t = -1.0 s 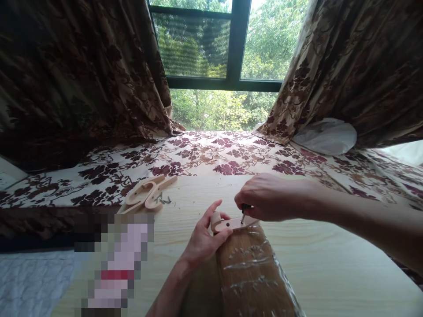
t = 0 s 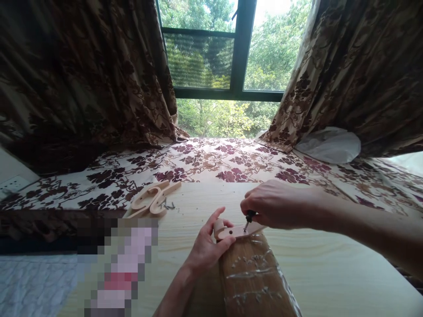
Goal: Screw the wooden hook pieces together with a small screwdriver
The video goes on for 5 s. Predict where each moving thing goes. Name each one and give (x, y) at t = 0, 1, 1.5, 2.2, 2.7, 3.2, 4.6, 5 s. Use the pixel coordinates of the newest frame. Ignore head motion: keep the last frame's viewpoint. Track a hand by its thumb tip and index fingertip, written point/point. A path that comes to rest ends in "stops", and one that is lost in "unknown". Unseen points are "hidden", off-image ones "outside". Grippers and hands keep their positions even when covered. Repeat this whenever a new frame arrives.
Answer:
tape-wrapped brown cardboard block: (254, 276) (253, 273) (254, 275) (254, 276) (249, 262) (246, 248) (246, 252) (246, 252)
right hand: (259, 214)/(256, 221) (254, 214)/(256, 216) (254, 214)/(255, 218) (254, 213)/(252, 214) (242, 209)/(247, 212) (244, 205)/(250, 210) (248, 209)/(252, 209) (246, 205)/(253, 208)

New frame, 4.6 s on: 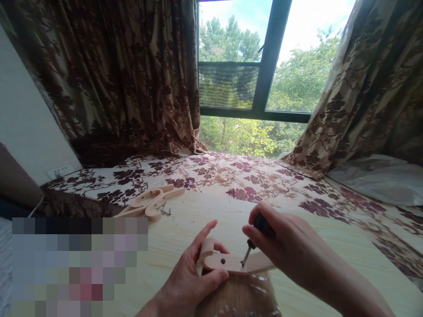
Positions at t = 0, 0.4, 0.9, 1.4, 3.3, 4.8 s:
right hand: (248, 230)/(255, 232) (247, 224)/(256, 232) (246, 222)/(257, 233) (246, 222)/(256, 231) (260, 235)/(271, 243) (254, 242)/(261, 243)

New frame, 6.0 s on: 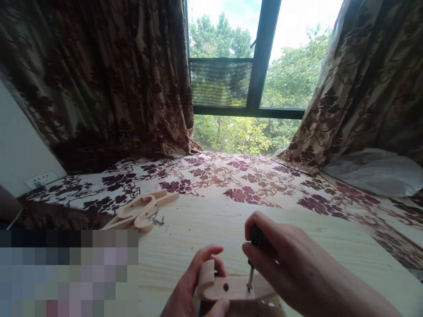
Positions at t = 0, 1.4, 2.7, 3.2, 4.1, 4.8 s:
small black-handled screwdriver: (254, 256) (260, 256) (258, 259) (263, 267) (256, 260) (261, 274)
tape-wrapped brown cardboard block: (248, 309) outside outside outside outside outside
left hand: (218, 300)/(220, 252) (221, 295)/(219, 246) (222, 294)/(218, 245) (223, 296)/(220, 245) (224, 289)/(213, 233) (224, 289)/(215, 234)
right hand: (251, 249)/(257, 257) (251, 242)/(265, 252) (249, 258)/(267, 273) (253, 269)/(272, 285) (252, 249)/(261, 253) (268, 276)/(269, 282)

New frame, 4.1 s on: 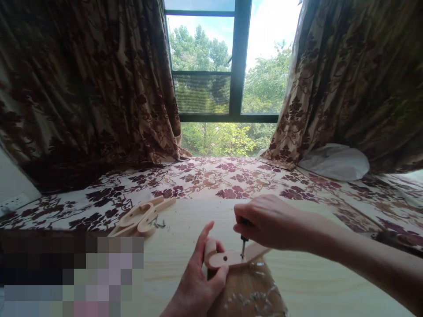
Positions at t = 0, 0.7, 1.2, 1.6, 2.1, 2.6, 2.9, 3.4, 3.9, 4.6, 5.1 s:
right hand: (241, 227)/(248, 229) (252, 239)/(253, 244) (254, 236)/(248, 236) (249, 226)/(254, 232) (251, 229)/(257, 237) (246, 227)/(248, 234) (243, 229)/(252, 233) (245, 226)/(254, 232) (248, 230)/(256, 239) (245, 229)/(253, 231) (251, 231)/(252, 236)

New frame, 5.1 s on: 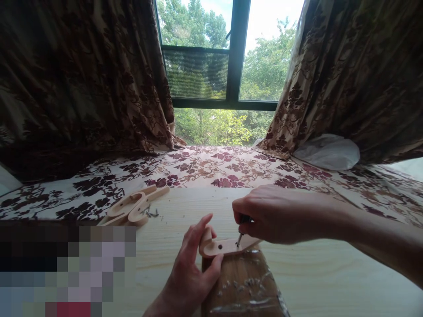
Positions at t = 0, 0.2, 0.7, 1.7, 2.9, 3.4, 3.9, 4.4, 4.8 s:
small black-handled screwdriver: (243, 225) (241, 231) (244, 227) (241, 227) (247, 224) (256, 238) (265, 253) (276, 271) (284, 272)
curved wooden hook: (228, 247) (228, 247) (228, 247) (228, 247) (228, 247) (228, 248) (226, 229) (224, 261) (229, 259)
tape-wrapped brown cardboard block: (241, 284) (240, 285) (241, 285) (241, 284) (241, 278) (238, 279) (234, 260) (225, 276) (229, 276)
left hand: (213, 251)/(209, 218) (214, 251)/(211, 219) (214, 251)/(209, 219) (214, 251)/(210, 218) (214, 253)/(210, 219) (216, 273)/(218, 263) (220, 262)/(206, 210) (227, 295)/(193, 223) (228, 280)/(197, 219)
right hand: (246, 221)/(247, 225) (247, 231)/(252, 237) (243, 219)/(248, 220) (249, 223)/(245, 230) (256, 226)/(261, 234) unknown

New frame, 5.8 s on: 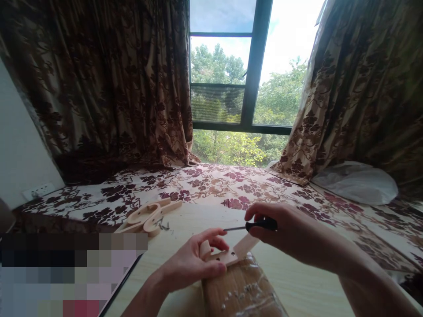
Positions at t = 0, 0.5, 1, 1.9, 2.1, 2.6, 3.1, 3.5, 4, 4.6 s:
small black-handled screwdriver: (252, 225) (259, 219) (256, 236) (249, 238) (248, 238) (248, 238) (246, 237) (246, 240) stops
curved wooden hook: (226, 257) (232, 260) (236, 266) stops
tape-wrapped brown cardboard block: (241, 289) (244, 289) (249, 297) (251, 299) (251, 299) (251, 299) (252, 303) (252, 305) (253, 306) (255, 308)
left hand: (226, 270)/(227, 235) (229, 272)/(230, 242) (233, 278)/(234, 244) (231, 279)/(232, 241) (232, 280)/(233, 242) (230, 279)/(231, 237) (230, 277)/(230, 236) (229, 275)/(229, 234) (230, 274)/(231, 239) (231, 273)/(231, 241)
right hand: (253, 228)/(248, 227) (256, 221)/(258, 220) (246, 226)/(257, 232) (245, 234)/(253, 239) (244, 235)/(252, 240) (245, 232)/(250, 236) (245, 229)/(249, 233) (245, 234)/(250, 240) (253, 240)/(253, 247) (251, 240)/(253, 244)

